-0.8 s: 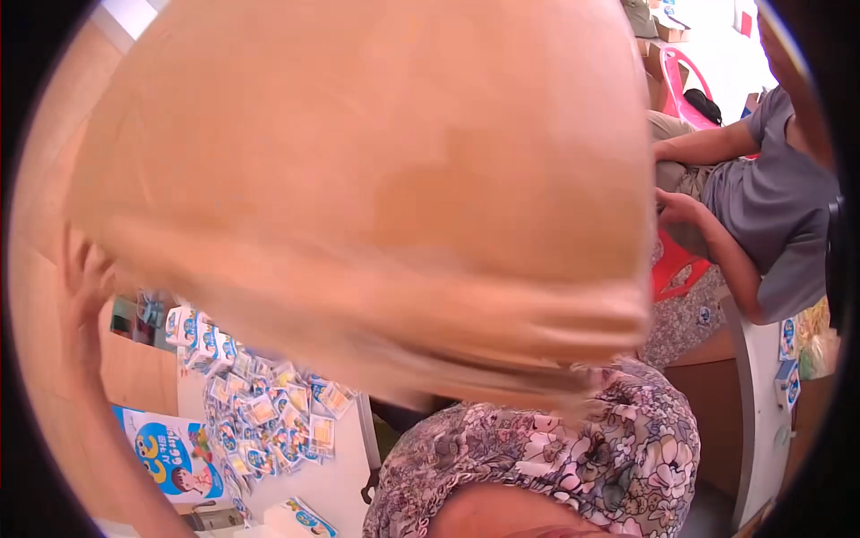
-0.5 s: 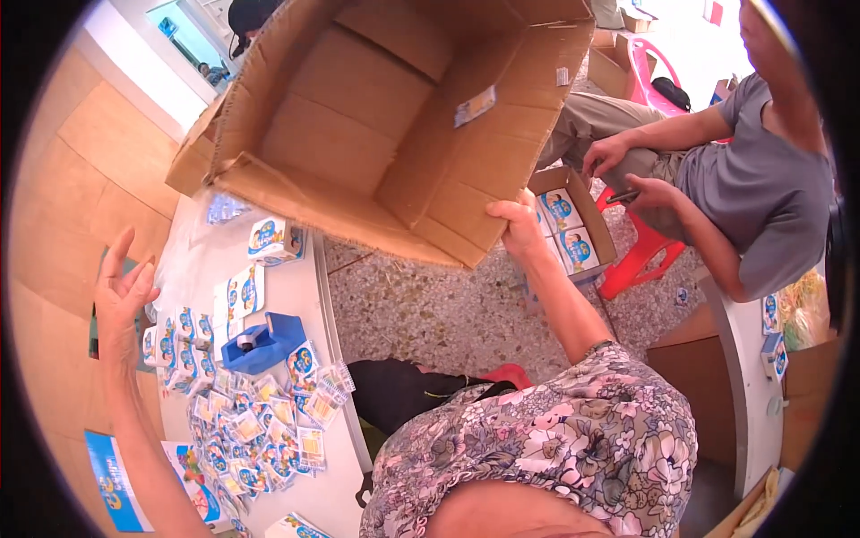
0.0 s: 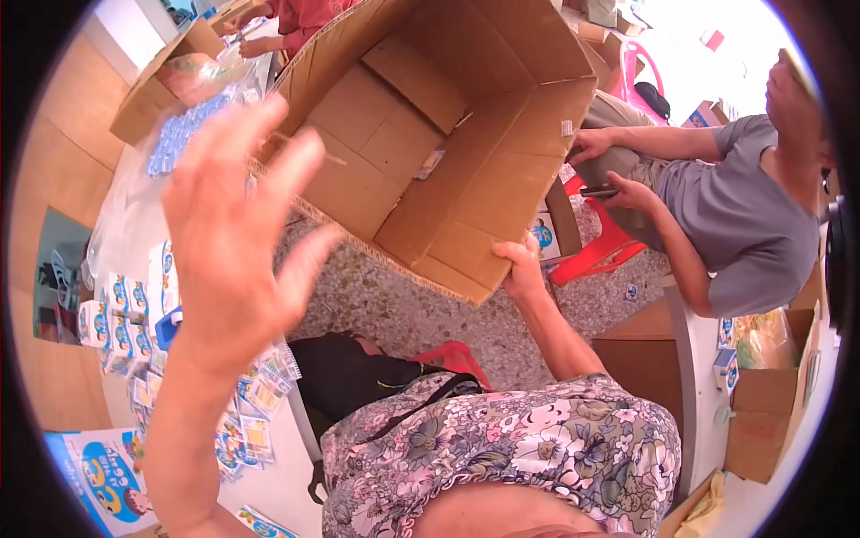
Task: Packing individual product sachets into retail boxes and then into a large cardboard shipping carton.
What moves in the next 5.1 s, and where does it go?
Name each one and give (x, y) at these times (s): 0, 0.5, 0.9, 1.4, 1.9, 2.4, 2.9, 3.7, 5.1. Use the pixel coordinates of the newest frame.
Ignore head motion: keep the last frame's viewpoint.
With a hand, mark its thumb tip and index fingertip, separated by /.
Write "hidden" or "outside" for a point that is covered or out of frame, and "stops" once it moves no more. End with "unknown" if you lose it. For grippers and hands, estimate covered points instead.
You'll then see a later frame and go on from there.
large brown cardboard carton: (423, 141) (430, 213) (413, 264) (335, 273) (393, 253) (376, 242) (365, 237) (293, 249) (293, 249)
small candy sachet: (430, 163) (434, 197) (401, 240) (270, 301) (168, 355) hidden hidden hidden hidden
left hand: (294, 222)/(291, 149) (313, 229)/(318, 202) (313, 325)/(306, 288) (323, 343)/(309, 314) (320, 305)/(316, 286) (314, 299)/(308, 274) (301, 283)/(296, 268) (334, 387)/(326, 372) unknown
right hand: (498, 246)/(492, 219) (537, 281)/(533, 259) (459, 223)/(467, 208) (449, 239)/(438, 236) (219, 334)/(174, 280) (474, 282)/(486, 261) (452, 287)/(444, 265) (369, 293)/(363, 276) (248, 333)/(214, 308)

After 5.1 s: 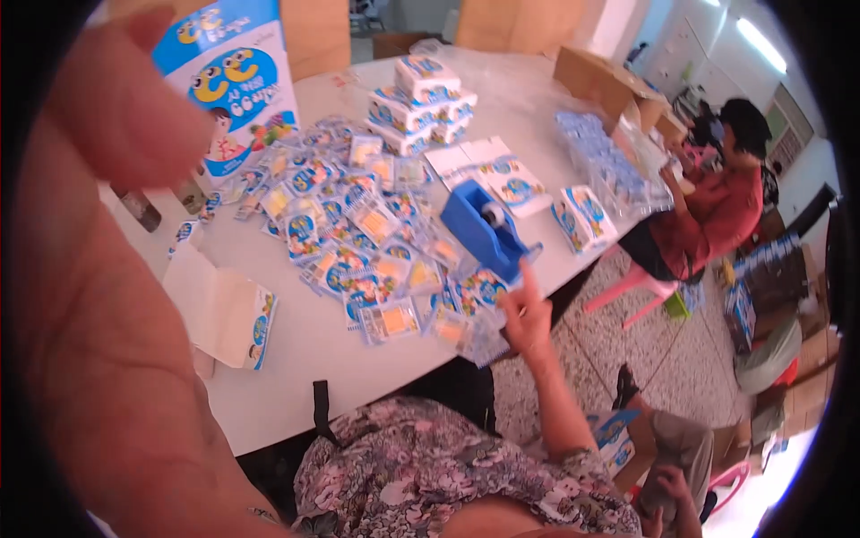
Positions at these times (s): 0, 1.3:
left hand: (291, 210)/(226, 69) (373, 141)/(355, 97)
right hand: (508, 296)/(528, 260) (546, 370)/(548, 363)

